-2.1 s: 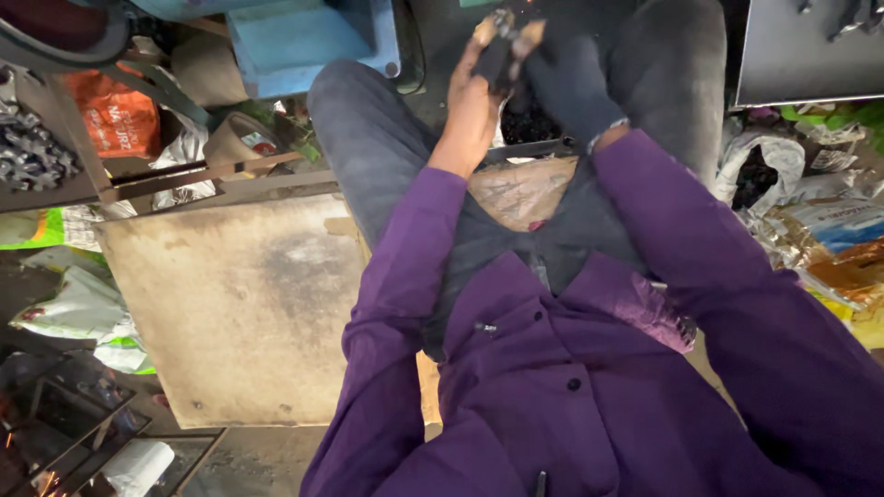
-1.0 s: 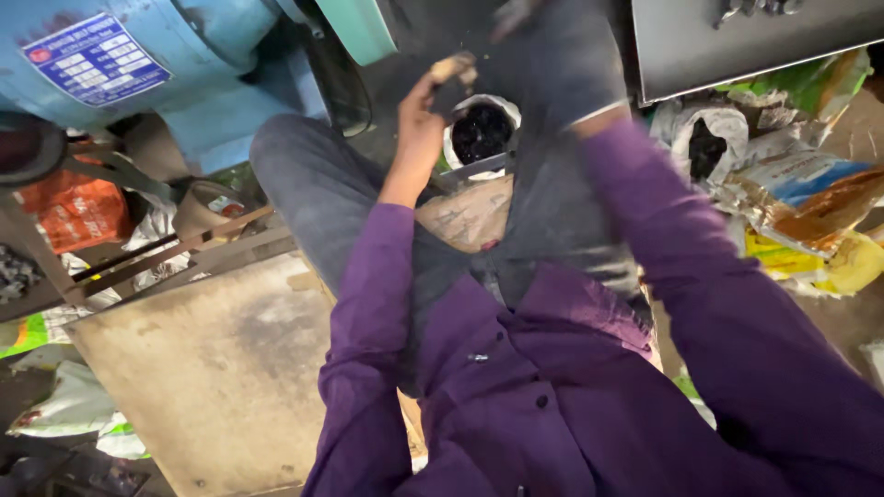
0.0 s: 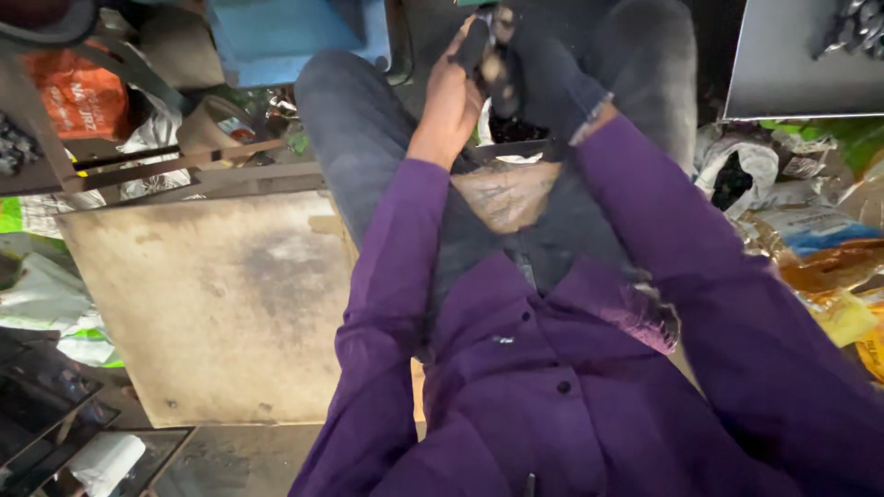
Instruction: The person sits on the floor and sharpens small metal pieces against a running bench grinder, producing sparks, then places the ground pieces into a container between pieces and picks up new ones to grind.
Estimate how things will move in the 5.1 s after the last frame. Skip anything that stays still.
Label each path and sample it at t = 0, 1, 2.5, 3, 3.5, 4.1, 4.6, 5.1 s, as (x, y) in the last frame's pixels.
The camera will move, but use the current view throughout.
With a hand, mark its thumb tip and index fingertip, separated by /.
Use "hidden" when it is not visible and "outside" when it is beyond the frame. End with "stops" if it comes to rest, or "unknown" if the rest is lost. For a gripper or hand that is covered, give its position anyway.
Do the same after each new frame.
small metal piece: hidden hidden hidden (480, 55) (488, 19) (500, 10) (489, 44) (508, 12)
left hand: (478, 28)/(489, 6) (475, 41)/(480, 24) (502, 105)/(516, 50) (468, 54)/(467, 32) (475, 30)/(494, 10) (488, 35)/(483, 2) (474, 44)/(479, 17) (493, 43)/(495, 9)
right hand: (495, 26)/(486, 46) (496, 56)/(501, 43) unknown

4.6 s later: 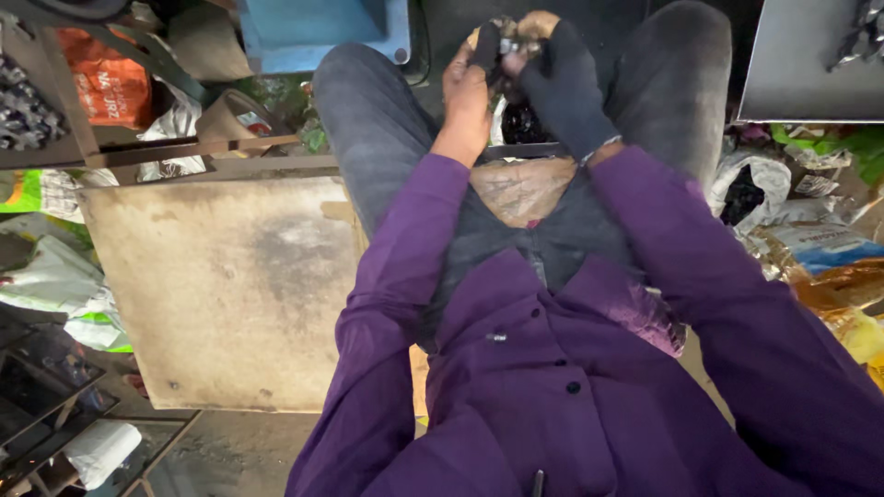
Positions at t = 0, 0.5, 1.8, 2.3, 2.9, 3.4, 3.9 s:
small metal piece: (508, 39) (529, 10) hidden hidden hidden hidden hidden
small metal piece: hidden hidden hidden (504, 60) (508, 10) (505, 40) (514, 24)
left hand: (494, 40)/(500, 14) (512, 40)/(516, 7) (524, 98)/(535, 60) (487, 34)/(495, 22) (502, 21)/(524, 3) (491, 34)/(495, 9) (500, 39)/(505, 7)
right hand: (518, 45)/(517, 43) (543, 18)/(538, 26) outside (513, 58)/(497, 72) (515, 1)/(510, 21) (524, 26)/(512, 39) (525, 29)/(522, 39)

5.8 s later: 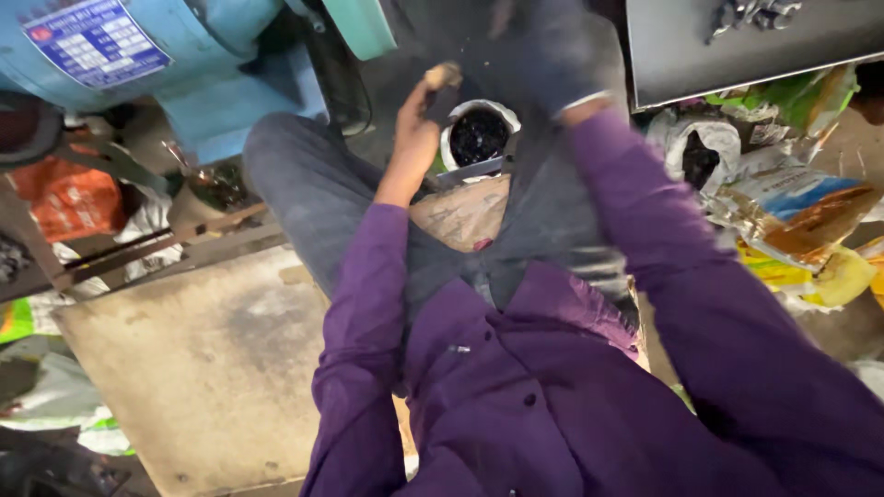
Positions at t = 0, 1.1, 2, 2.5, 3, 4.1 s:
small metal piece: hidden (408, 84) (412, 87) (415, 90) (420, 62) hidden
left hand: (437, 116)/(438, 67) (394, 79)/(407, 60) (423, 98)/(407, 47) (403, 82)/(404, 58) (420, 97)/(407, 51) (458, 106)/(473, 78)
right hand: (489, 43)/(507, 17) (407, 64)/(408, 85) (436, 54)/(436, 64) (413, 99)/(414, 80) (434, 65)/(436, 68) unknown

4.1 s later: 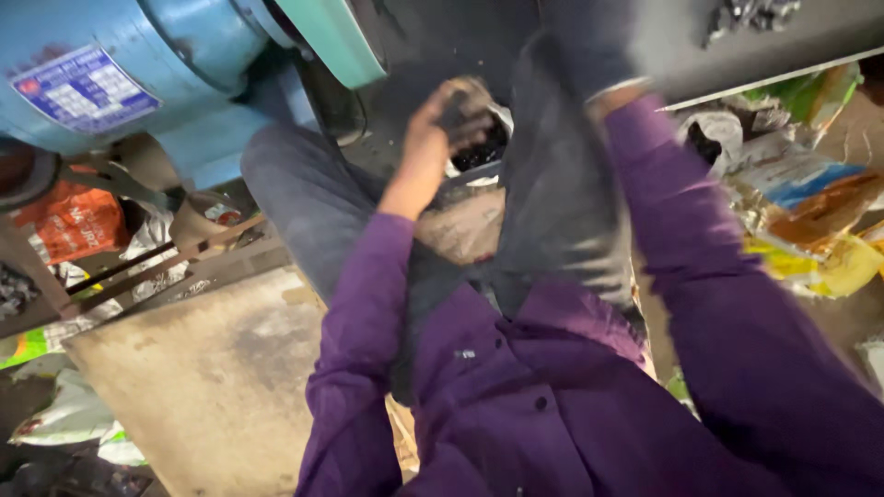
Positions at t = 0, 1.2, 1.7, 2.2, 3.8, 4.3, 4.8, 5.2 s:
small metal piece: hidden (404, 88) (420, 73) (408, 81) hidden hidden hidden hidden
small metal piece: hidden hidden hidden hidden (467, 40) (397, 106) (395, 79) (403, 81)
left hand: (451, 119)/(466, 90) (399, 122)/(393, 90) (418, 100)/(407, 53) (397, 98)/(397, 65) (438, 106)/(441, 86) (382, 99)/(396, 88) (395, 92)/(399, 72) (392, 99)/(383, 66)

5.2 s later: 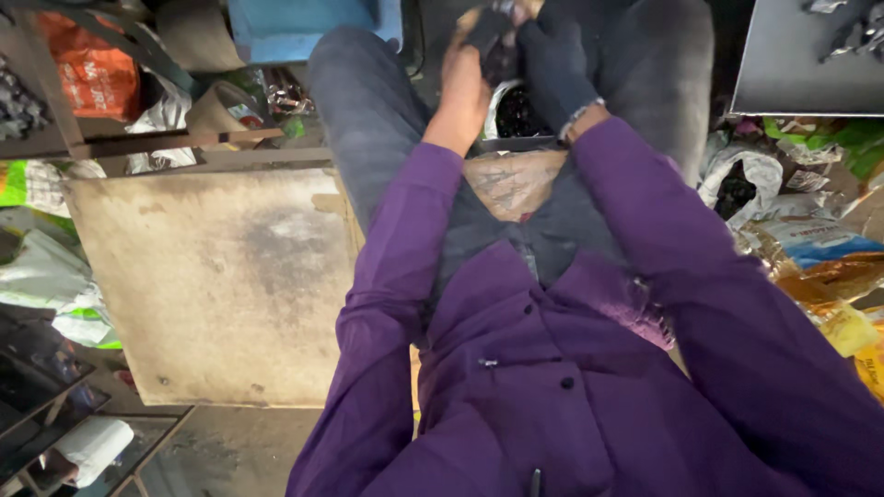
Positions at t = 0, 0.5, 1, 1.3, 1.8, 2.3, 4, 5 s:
small metal piece: (506, 8) (505, 17) (530, 8) (502, 3) (521, 41) hidden hidden hidden
left hand: (486, 26)/outside (491, 31)/(498, 3) (510, 22)/outside (490, 35)/outside (490, 80)/(504, 20) (519, 69)/(536, 24) (507, 29)/outside (504, 11)/outside
right hand: (514, 9)/(512, 13) (514, 32)/(520, 18) (528, 9)/outside (510, 29)/(506, 32) (570, 41)/(579, 21) unknown

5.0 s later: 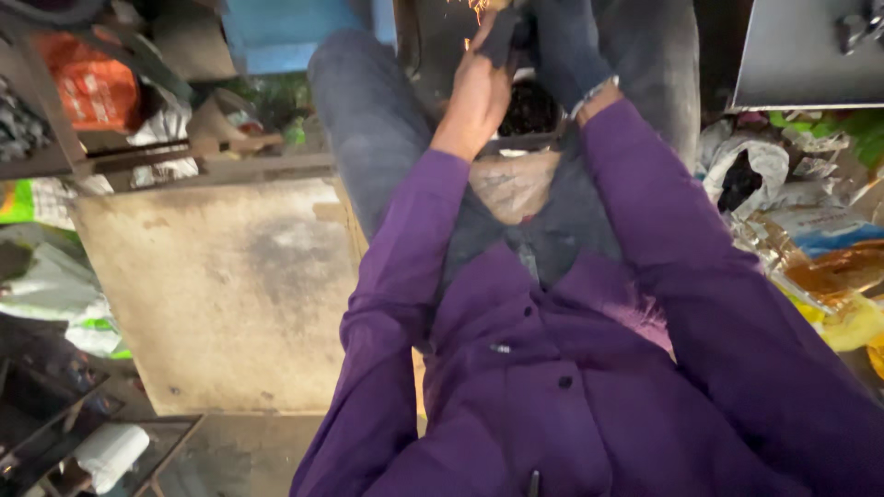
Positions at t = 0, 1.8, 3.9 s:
left hand: (499, 13)/outside (331, 149)/(357, 119) (295, 151)/(315, 107)

